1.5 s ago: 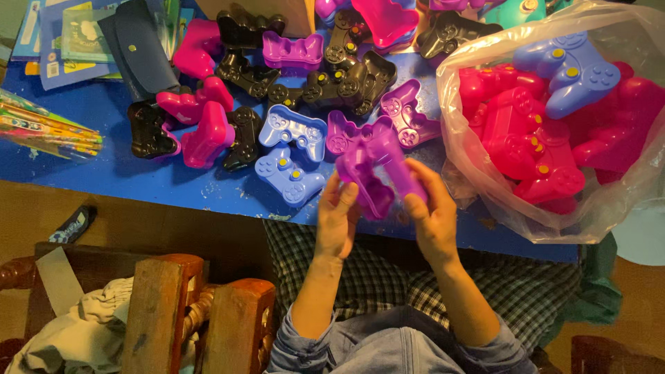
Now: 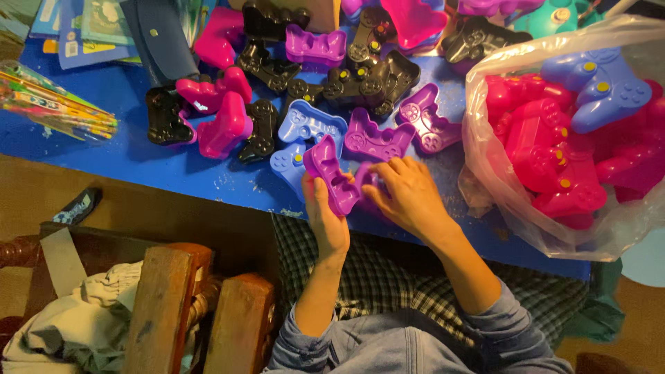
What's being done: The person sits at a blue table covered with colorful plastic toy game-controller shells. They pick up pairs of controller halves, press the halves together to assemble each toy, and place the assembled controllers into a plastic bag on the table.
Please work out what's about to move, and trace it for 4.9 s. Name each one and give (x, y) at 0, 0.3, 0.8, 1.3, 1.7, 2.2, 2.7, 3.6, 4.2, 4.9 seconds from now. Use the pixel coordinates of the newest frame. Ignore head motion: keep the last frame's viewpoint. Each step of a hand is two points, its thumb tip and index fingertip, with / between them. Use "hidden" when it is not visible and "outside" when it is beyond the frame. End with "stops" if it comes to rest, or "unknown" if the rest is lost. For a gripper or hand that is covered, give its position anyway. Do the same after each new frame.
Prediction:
purple controller back shell: (371, 187) (370, 194) (383, 129) (384, 138) (405, 158) (426, 173) (429, 183) (416, 186) (423, 180) (415, 171)
purple controller front shell: (331, 177) (329, 177) (352, 177) (347, 174) (351, 169) (359, 159) (394, 147) (373, 158) (364, 166) (394, 172)
purple controller front shell: (378, 137) (378, 137) (378, 137) (368, 144) (383, 156) (402, 143) (412, 161) (409, 159) (403, 173) hidden
left hand: (317, 181)/(323, 165) (322, 186)/(321, 165) (355, 184)/(333, 161) (348, 184)/(328, 161) (355, 179)/(334, 156) (365, 165)/(345, 143) (385, 160)/(378, 131) (383, 179)/(363, 145) (340, 170)/(364, 153) (391, 197)/(381, 154)
right hand: (365, 190)/(371, 167) (369, 221)/(368, 170) (380, 155)/(387, 107) (379, 168)/(402, 111) (394, 182)/(420, 129) (417, 195)/(433, 145) (438, 199)/(432, 162) (419, 195)/(411, 165) (450, 183)/(421, 162) (410, 199)/(430, 152)

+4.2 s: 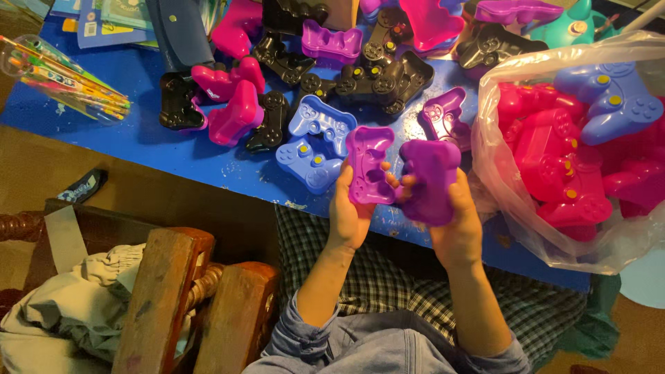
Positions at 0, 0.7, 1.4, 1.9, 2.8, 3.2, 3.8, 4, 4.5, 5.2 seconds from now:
purple controller back shell: (430, 183) (423, 173) (423, 172) (421, 175) (447, 171) (485, 180) (470, 183) (446, 181) (422, 196) (461, 174)
purple controller front shell: (371, 165) (404, 175) (409, 172) (406, 175) (387, 159) (404, 157) (400, 140) stops
purple controller front shell: (414, 171) hidden hidden hidden (448, 153) stops
purple controller front shell: (445, 118) (445, 118) (445, 118) (445, 118) (445, 118) (445, 118) (460, 113) (441, 130) (373, 175) (407, 205)
left hand: (347, 168)/(372, 153) (397, 198)/(390, 154) (402, 202)/(396, 158) (387, 227)/(384, 161) (395, 182)/(375, 145) (437, 158)/(422, 120) (422, 117)/(417, 72) (401, 134)/(393, 91) (342, 168)/(358, 147) (397, 223)/(397, 193)
right hand: (457, 188)/(429, 165) (416, 200)/(440, 155) (419, 203)/(440, 160) (442, 213)/(433, 160) (457, 194)/(453, 157) (495, 211)/(491, 168) (481, 204)/(477, 165) (458, 203)/(452, 165) (453, 207)/(433, 178) (490, 189)/(466, 161)

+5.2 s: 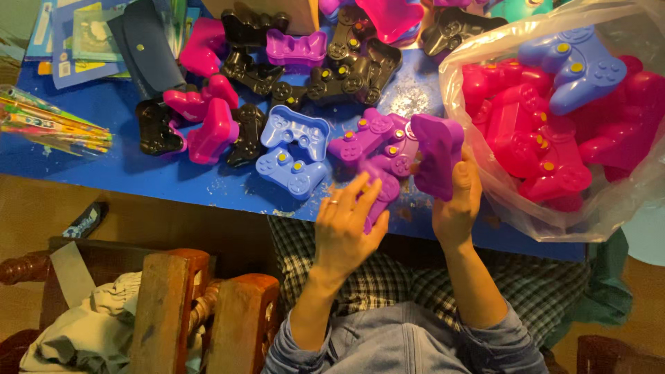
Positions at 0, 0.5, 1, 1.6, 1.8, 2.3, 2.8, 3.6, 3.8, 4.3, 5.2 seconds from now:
purple controller back shell: (437, 156) (419, 162) (417, 166) (405, 175) (407, 177) (412, 175) (411, 176) (414, 179) (410, 182) (403, 177) (405, 169)
purple controller front shell: (376, 193) (362, 172) (361, 175) (365, 170) (371, 171) (374, 174) (372, 173) (371, 175) (369, 177) (378, 179) (386, 168)
left hand: (383, 213)/(378, 183) (334, 162)/(358, 146) (332, 166)/(363, 154) (387, 189)/(337, 139) (393, 194)/(346, 141) (393, 200)/(343, 142) (398, 199)/(334, 143) (391, 196)/(331, 151) (379, 192)/(334, 144) (386, 194)/(352, 152) (384, 195)/(372, 158)
right hand: (466, 167)/(442, 142) (449, 169)/(426, 150) (454, 168)/(421, 153) (422, 181)/(408, 156) (421, 182)/(405, 159) (420, 187)/(412, 156) (418, 192)/(409, 160) (425, 192)/(413, 160) (424, 199)/(425, 154) (405, 193)/(410, 152) (405, 201)/(411, 159)

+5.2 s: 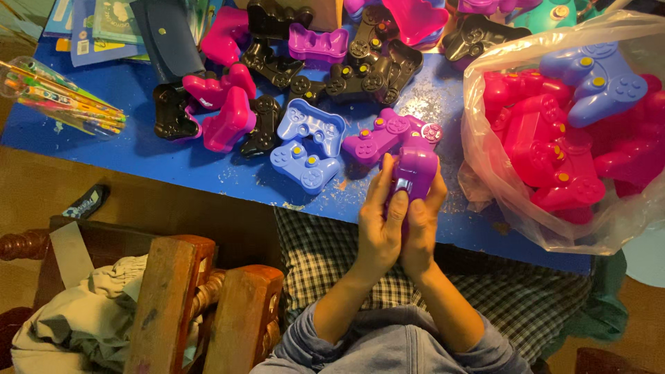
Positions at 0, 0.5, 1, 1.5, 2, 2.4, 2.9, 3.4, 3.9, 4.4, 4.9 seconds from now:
purple controller back shell: (422, 171) (398, 174) (373, 160) (376, 190) (382, 192) (390, 171) (629, 182) (606, 206) hidden hidden hidden
purple controller front shell: (406, 169) (383, 174) (380, 175) (376, 176) (382, 179) (481, 180) (613, 181) (597, 205) (599, 190) stops
left hand: (400, 196)/(389, 159) (405, 200)/(383, 157) (365, 183)/(365, 153) (367, 208)/(356, 174) (372, 205)/(361, 174) (337, 197)/(318, 148) (334, 178)/(340, 165) (358, 179)/(363, 168) (508, 269)/(527, 247) (535, 241)/(535, 238) (521, 255)/(528, 232)
right hand: (420, 203)/(428, 163) (440, 202)/(413, 151) (400, 192)/(398, 171) (402, 201)/(409, 171) (400, 203)/(412, 174) (418, 204)/(422, 179) (604, 228)/(647, 221) (568, 235)/(601, 243) (535, 226)/(571, 214) (568, 238)/(589, 209) (560, 212)/(569, 188)

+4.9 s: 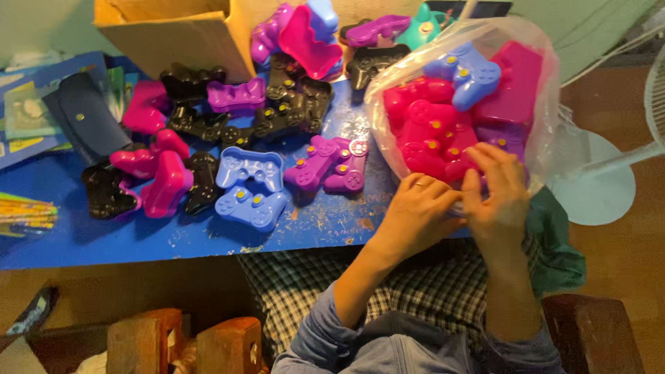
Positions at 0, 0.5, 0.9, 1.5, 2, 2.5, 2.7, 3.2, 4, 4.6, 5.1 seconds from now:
purple controller front shell: (317, 162) (317, 162) (301, 156) (312, 152) stops
blue controller front shell with yellow buttons: (249, 206) (249, 206) (251, 197) (288, 189) (328, 196) (349, 196) (350, 186) (356, 191) (362, 200) (365, 191) (328, 210)
blue controller back shell: hidden hidden hidden (276, 196) (316, 203) (302, 209) (301, 200) (295, 205) (292, 215) (315, 211) (314, 217)
left hand: (458, 220)/(456, 199) (307, 186)/(301, 178) (252, 207)/(221, 196) (282, 203)/(273, 181) (321, 210)/(304, 179) (294, 212)/(304, 190) (272, 205)/(302, 190) (263, 211)/(298, 190) (292, 207)/(298, 201) (287, 210)/(302, 190) (308, 209)/(306, 187)
right hand: (472, 173)/(470, 152) (322, 191)/(313, 167) (302, 191)/(292, 161) (295, 211)/(292, 180) (334, 211)/(325, 193) (357, 208)/(338, 198) (371, 184)/(343, 187) (382, 180)/(343, 195) (385, 204)/(356, 188) (377, 212)/(362, 179) (348, 214)/(339, 177)

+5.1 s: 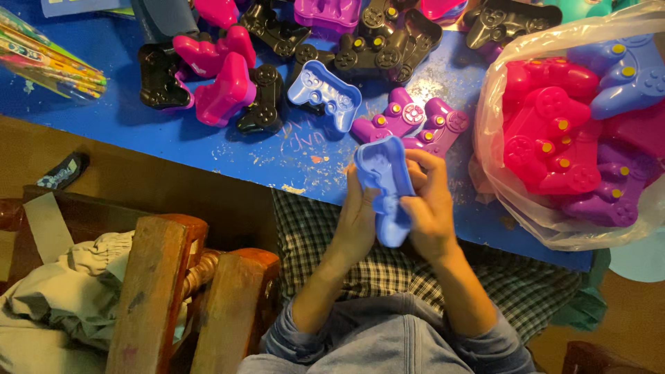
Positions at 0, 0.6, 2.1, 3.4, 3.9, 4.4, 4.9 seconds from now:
blue controller front shell with yellow buttons: (387, 187) (443, 207) (444, 157) (471, 172) (410, 174) (419, 176) (420, 174)
blue controller back shell: (369, 189) (375, 186) (365, 142) (374, 159) (382, 170) (401, 174) (403, 173)
left hand: (368, 180)/(369, 153) (343, 173)/(360, 150) (370, 169)/(351, 130) (382, 187)/(365, 144) (383, 186)/(381, 151) (405, 199)/(389, 153) (407, 200)/(390, 154)
right hand: (411, 201)/(414, 156) (443, 216)/(414, 214) (433, 168)/(445, 149) (441, 198)/(467, 159) (410, 193)/(428, 150) (413, 196)/(432, 154) (418, 197)/(431, 156)

